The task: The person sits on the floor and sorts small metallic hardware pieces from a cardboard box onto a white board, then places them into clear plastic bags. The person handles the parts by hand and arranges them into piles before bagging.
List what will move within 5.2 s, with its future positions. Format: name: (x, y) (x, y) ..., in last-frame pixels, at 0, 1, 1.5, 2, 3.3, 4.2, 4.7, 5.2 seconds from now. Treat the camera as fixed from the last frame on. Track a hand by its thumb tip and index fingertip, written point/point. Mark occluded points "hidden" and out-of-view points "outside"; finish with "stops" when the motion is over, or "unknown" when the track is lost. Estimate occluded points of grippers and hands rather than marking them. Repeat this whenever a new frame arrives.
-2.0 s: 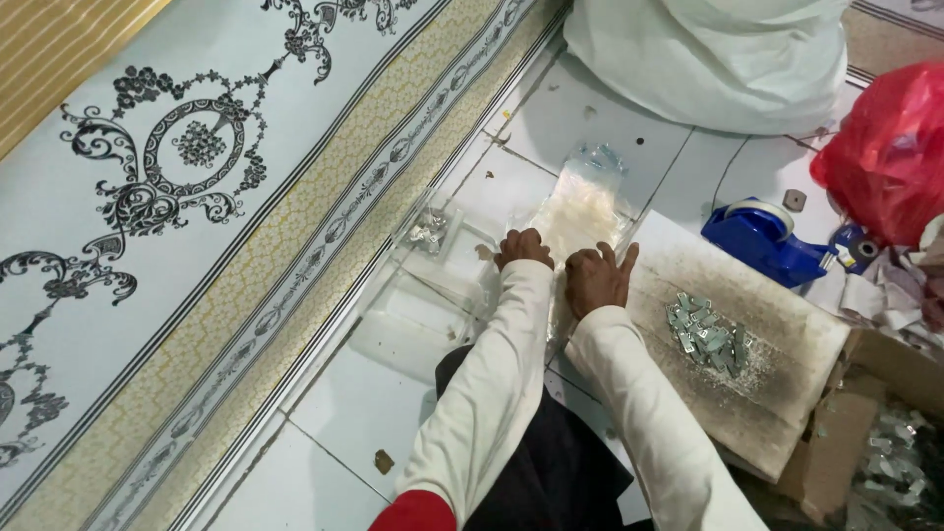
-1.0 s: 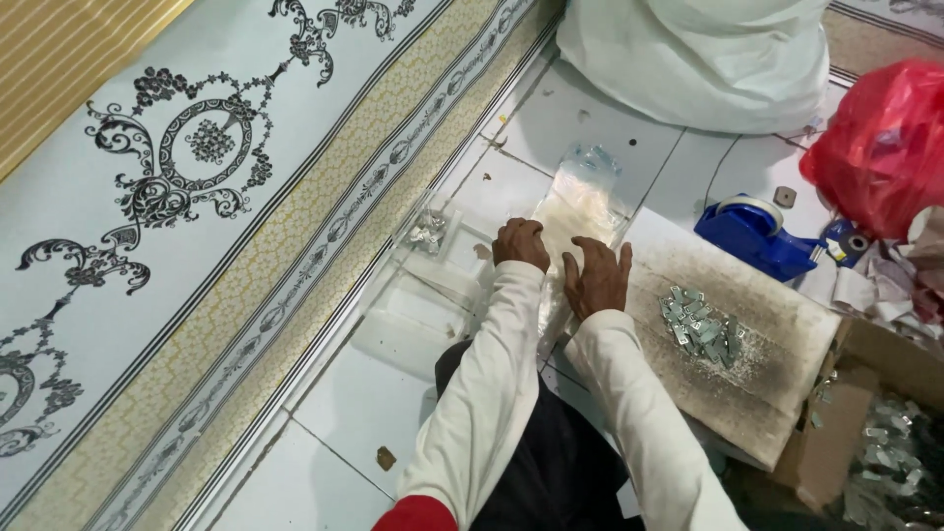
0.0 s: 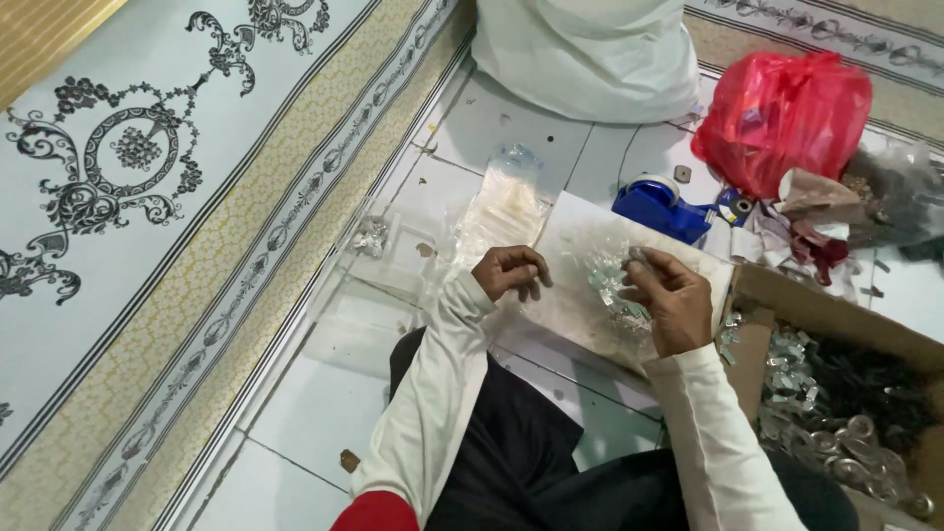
small clear plastic bag: (587, 288) (556, 291) (548, 292) (546, 294) (542, 288) (547, 281) stops
left hand: (536, 270)/(546, 269) (612, 281)/(593, 279) (616, 284)/(602, 289) (605, 283)/(601, 292) (589, 290)/(594, 291) stops
right hand: (630, 267)/(638, 249) (608, 283)/(624, 273) (610, 291)/(608, 291) (604, 303)/(619, 290) (611, 310)/(607, 294) (647, 302)/(660, 291) (648, 310)/(665, 301) (653, 316)/(666, 304)

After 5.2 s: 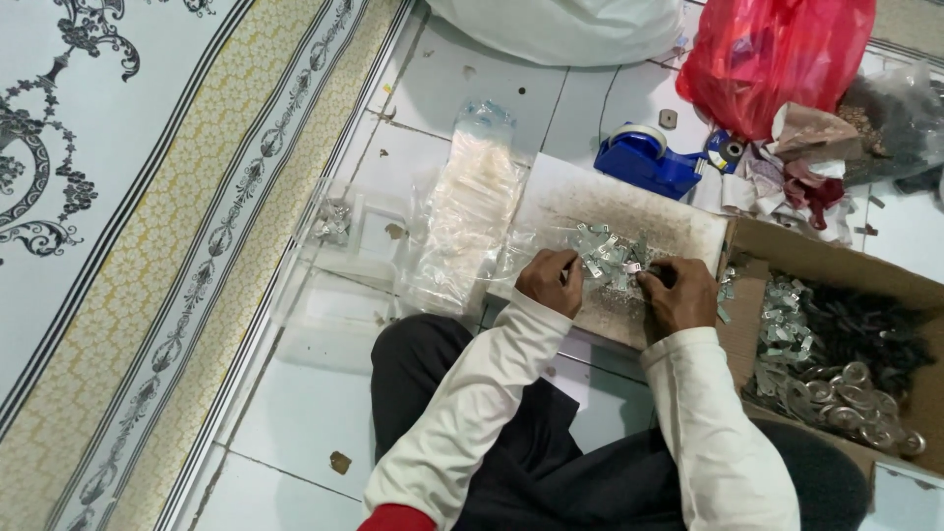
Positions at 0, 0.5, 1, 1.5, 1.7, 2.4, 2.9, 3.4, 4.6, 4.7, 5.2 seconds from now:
small silver hardware piece: hidden hidden hidden (657, 275) (652, 287) (618, 264) (604, 273) hidden hidden hidden hidden
left hand: (578, 261)/(576, 257) (578, 261)/(576, 257) (579, 260)/(576, 256) (582, 260)/(580, 257) (582, 259)/(581, 256) (604, 264)/(598, 261) (599, 261)/(596, 258) (592, 260)/(587, 255) stops
right hand: (641, 279)/(654, 264) (648, 293)/(662, 258) (651, 284)/(655, 267) (649, 284)/(658, 273) (651, 279)/(661, 266) (623, 263)/(629, 253) (609, 285)/(608, 270) (666, 256)/(662, 247) (657, 282)/(656, 260) (652, 287)/(661, 255) (662, 284)/(664, 268)

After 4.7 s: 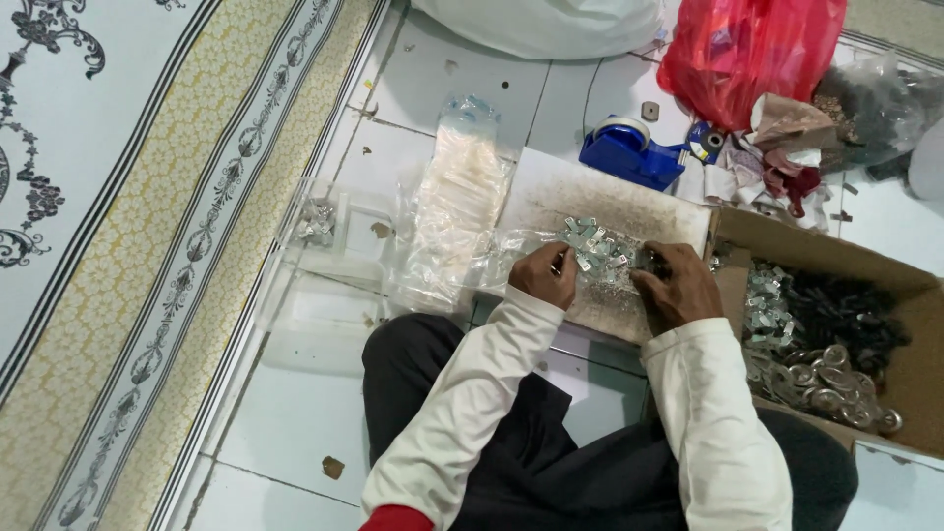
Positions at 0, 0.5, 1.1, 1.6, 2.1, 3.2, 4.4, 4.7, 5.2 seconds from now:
right hand: (639, 276)/(646, 244) (648, 273)/(650, 257) (643, 269)/(652, 249) (646, 258)/(655, 253) (605, 269)/(598, 261) (628, 262)/(640, 252) (597, 265)/(587, 257) (606, 278)/(596, 269) (609, 283)/(610, 264)

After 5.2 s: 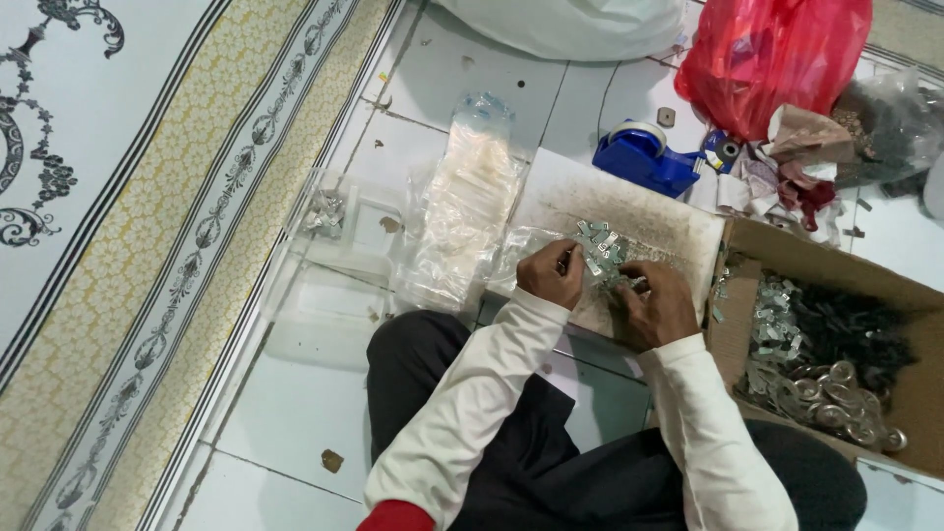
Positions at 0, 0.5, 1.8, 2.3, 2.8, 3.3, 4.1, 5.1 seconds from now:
right hand: (619, 288)/(621, 269) (591, 298)/(591, 269) (661, 275)/(667, 262) (631, 278)/(642, 268) (622, 282)/(636, 258) (631, 297)/(647, 271) (626, 285)/(635, 271) (599, 266)/(602, 261)

